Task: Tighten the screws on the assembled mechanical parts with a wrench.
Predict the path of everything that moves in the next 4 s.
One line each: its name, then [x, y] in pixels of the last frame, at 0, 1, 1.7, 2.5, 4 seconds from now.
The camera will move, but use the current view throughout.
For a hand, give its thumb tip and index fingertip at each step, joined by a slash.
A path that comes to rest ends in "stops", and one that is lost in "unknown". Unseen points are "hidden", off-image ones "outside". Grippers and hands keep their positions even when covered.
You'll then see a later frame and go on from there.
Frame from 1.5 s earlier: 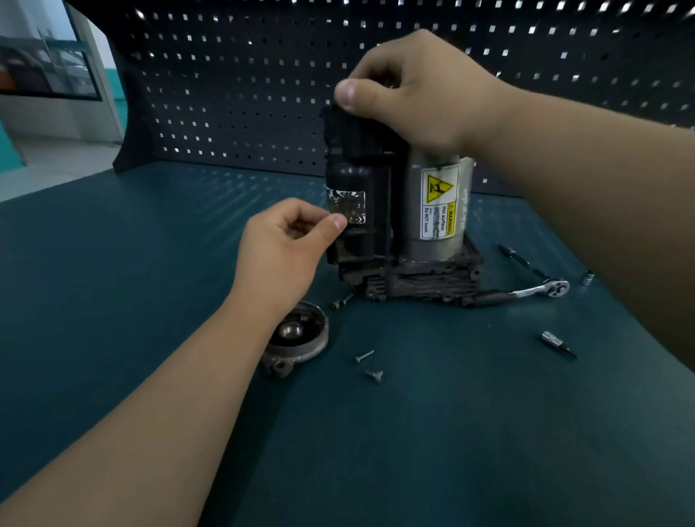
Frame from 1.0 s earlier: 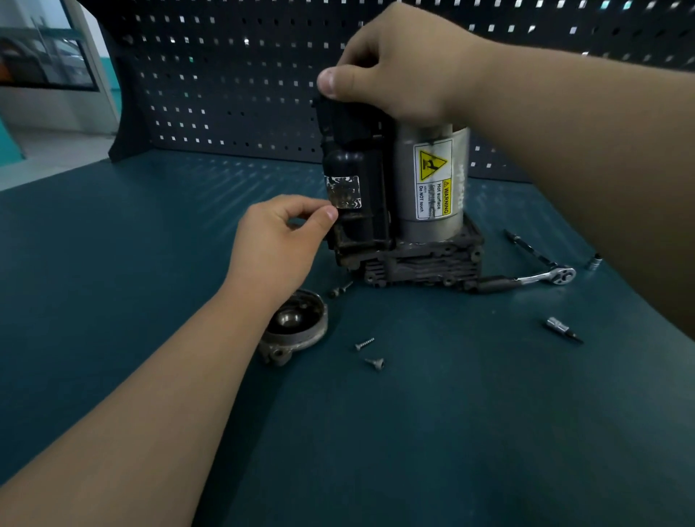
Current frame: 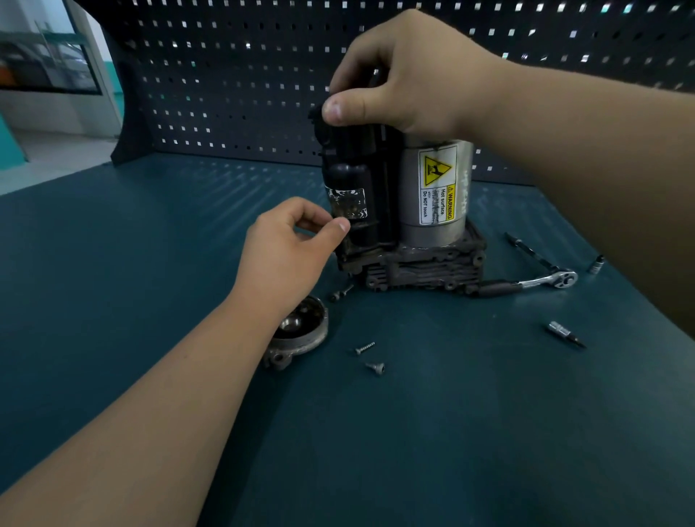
left hand: [345, 214]/[335, 226] [360, 243]/[337, 256] [363, 239]/[339, 247] [360, 255]/[333, 243] [355, 244]/[343, 239]
right hand: [318, 103]/[333, 102] [316, 125]/[326, 107] [306, 104]/[350, 109] [299, 119]/[308, 123] [296, 135]/[322, 135]

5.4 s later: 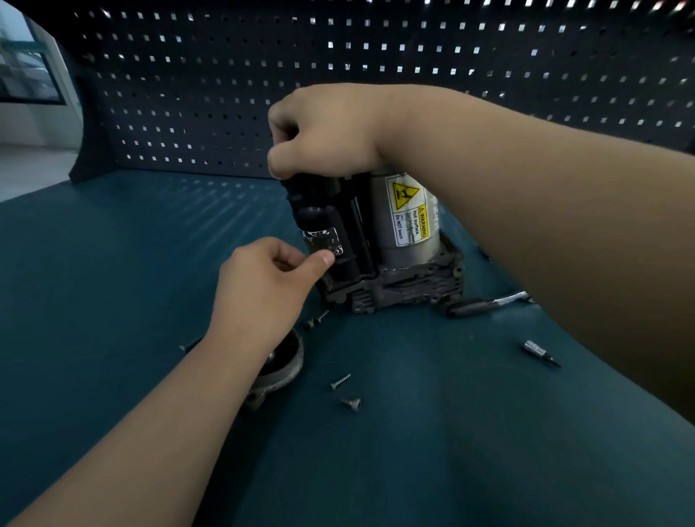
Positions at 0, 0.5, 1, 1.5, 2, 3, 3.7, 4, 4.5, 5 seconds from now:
black and silver compressor assembly: [371, 230] [374, 231] [373, 230] [372, 228] [376, 231] [380, 233] [386, 234] [382, 231] [412, 229] [410, 213]
left hand: [327, 246]/[307, 266] [329, 249]/[308, 267] [322, 252]/[315, 266] [324, 246]/[309, 269] [334, 271]/[322, 275] [333, 224]/[307, 188] [339, 265]/[327, 277] [333, 265]/[327, 280] [364, 259]/[352, 262] [405, 194]/[351, 152]
right hand: [263, 165]/[287, 161] [265, 168]/[286, 163] [267, 166]/[289, 163] [267, 163]/[288, 161] [276, 173]/[290, 170] [270, 166]/[292, 170] [267, 153]/[306, 170] [260, 147]/[303, 165] [335, 125]/[350, 149] [508, 131]/[498, 113]

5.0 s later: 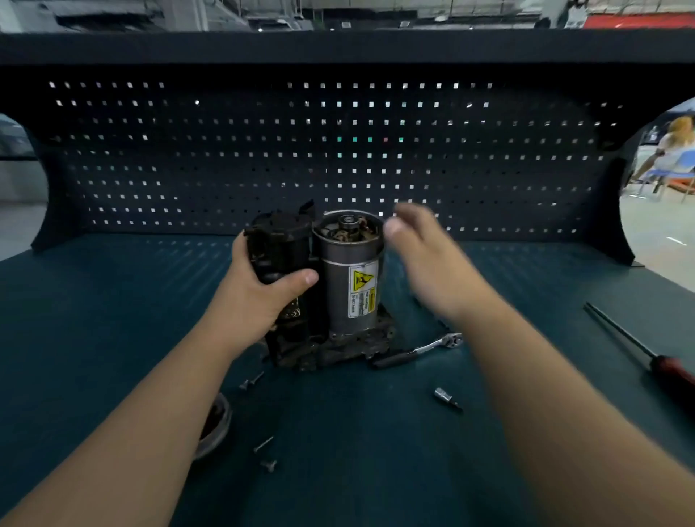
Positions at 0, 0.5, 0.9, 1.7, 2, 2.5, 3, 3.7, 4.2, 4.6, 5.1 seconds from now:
black and silver compressor assembly: [323, 285] [323, 281] [309, 296] [306, 289] [298, 282] [287, 287] [325, 278] [349, 293] [352, 284] [347, 283] [337, 284]
ratchet wrench with black handle: [421, 350] [421, 350] [421, 350] [421, 350] [421, 350] [421, 350] [421, 350] [421, 350] [427, 353] [508, 351] [458, 323]
left hand: [311, 272]/[272, 234] [314, 278]/[276, 237] [314, 307]/[239, 258] [314, 311]/[241, 253] [296, 288]/[255, 246] [289, 301]/[247, 265] [323, 321]/[309, 259] [376, 208]/[350, 207] [369, 202]/[342, 200] [366, 202]/[338, 204] [380, 217]/[340, 213]
right hand: [382, 223]/[385, 201] [338, 282]/[363, 237] [469, 302]/[463, 292] [334, 302]/[356, 251] [323, 257]/[334, 236] [308, 254]/[320, 234] [369, 236]/[361, 229] [434, 276]/[439, 285] [448, 318]/[461, 334] [488, 284]/[492, 299] [450, 293]/[424, 253]

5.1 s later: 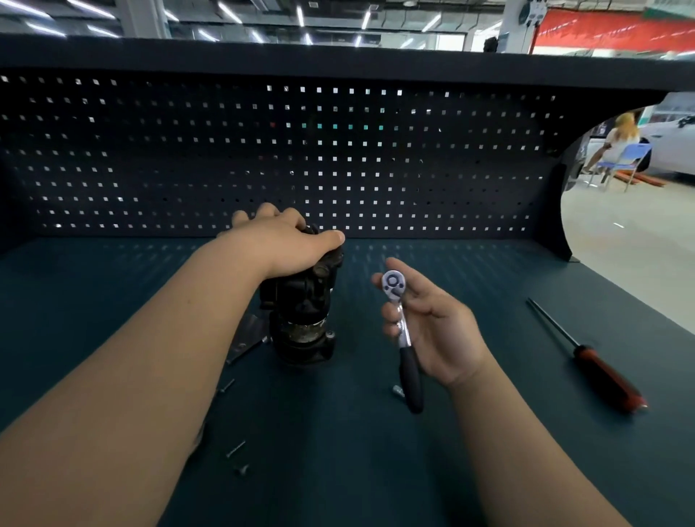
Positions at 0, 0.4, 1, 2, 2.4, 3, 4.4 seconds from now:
black and silver compressor assembly: [302, 297] [304, 297] [305, 294] [297, 291] [297, 289] stops
ratchet wrench with black handle: [404, 337] [384, 370] [427, 322] [311, 243] [351, 251] [381, 236] [317, 236]
left hand: [339, 236]/[303, 227] [334, 227]/[304, 222] [336, 221]/[323, 223] [297, 203]/[287, 208] [288, 201]/[285, 212] [299, 200]/[285, 213] [308, 208]/[294, 211]
right hand: [401, 305]/[380, 267] [374, 326]/[364, 296] [432, 239]/[423, 263] [309, 169]/[334, 219] [307, 177]/[325, 197] [381, 238]/[384, 248] [332, 248]/[331, 250]

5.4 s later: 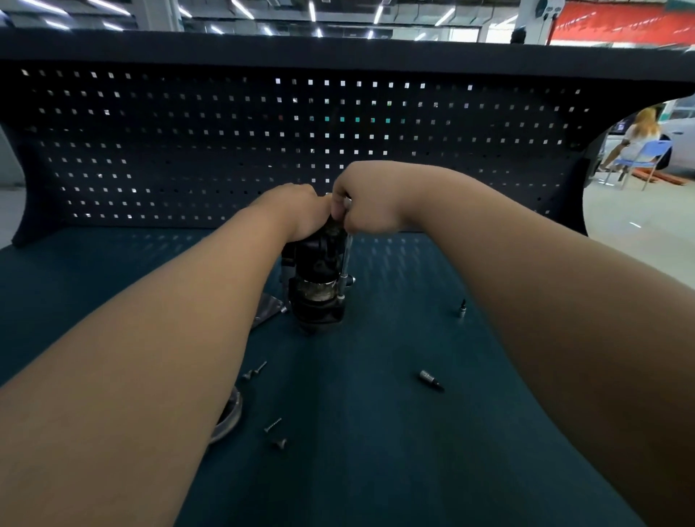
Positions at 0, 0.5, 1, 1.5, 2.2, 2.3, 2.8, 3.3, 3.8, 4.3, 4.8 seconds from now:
ratchet wrench with black handle: [349, 226] [348, 227] [345, 229] [350, 232] [345, 237] [347, 238] [344, 245] stops
left hand: [317, 199]/[315, 214] [316, 202]/[310, 214] [315, 197]/[311, 213] [328, 194]/[308, 211] [306, 202]/[306, 212] [310, 202]/[310, 212] [311, 204]/[310, 206] [311, 203]/[307, 209] [305, 204]/[305, 207] [306, 205]/[305, 204] [318, 199]/[309, 202]
right hand: [347, 215]/[343, 221] [345, 217]/[343, 221] [349, 212]/[350, 223] [344, 214]/[358, 219] [346, 217]/[347, 227] [352, 215]/[345, 223] [349, 218]/[356, 228] [346, 222]/[354, 230] [332, 224]/[348, 232] [334, 220]/[344, 225] [335, 224]/[351, 230]

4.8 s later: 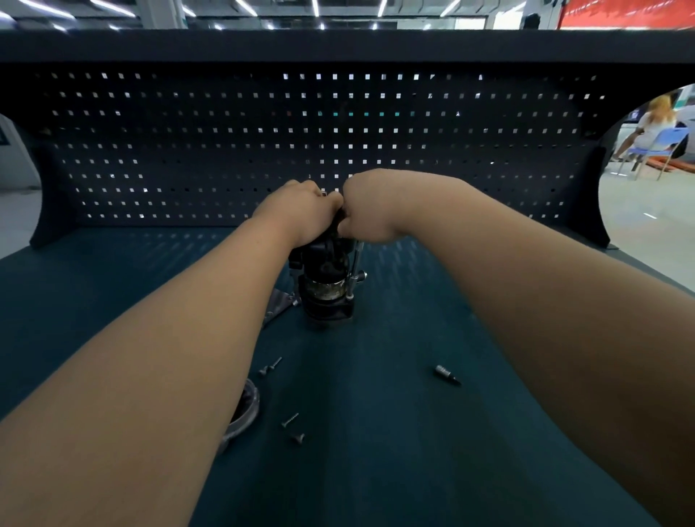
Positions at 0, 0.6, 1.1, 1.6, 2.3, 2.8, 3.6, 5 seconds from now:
ratchet wrench with black handle: [357, 243] [355, 241] [355, 245] [351, 247] [350, 199] [351, 194] [337, 191] [334, 213]
left hand: [330, 195]/[321, 198] [322, 196]/[314, 211] [319, 194]/[317, 202] [319, 199]/[316, 204] [330, 189]/[324, 203] [339, 191]/[329, 209] [332, 183]/[339, 193] [339, 219]/[323, 206]
right hand: [349, 218]/[366, 224] [356, 217]/[352, 220] [356, 215]/[362, 217] [358, 219]/[358, 229] [356, 210]/[322, 202] [351, 209]/[353, 200] [359, 181]/[357, 191] [330, 192]/[356, 197]

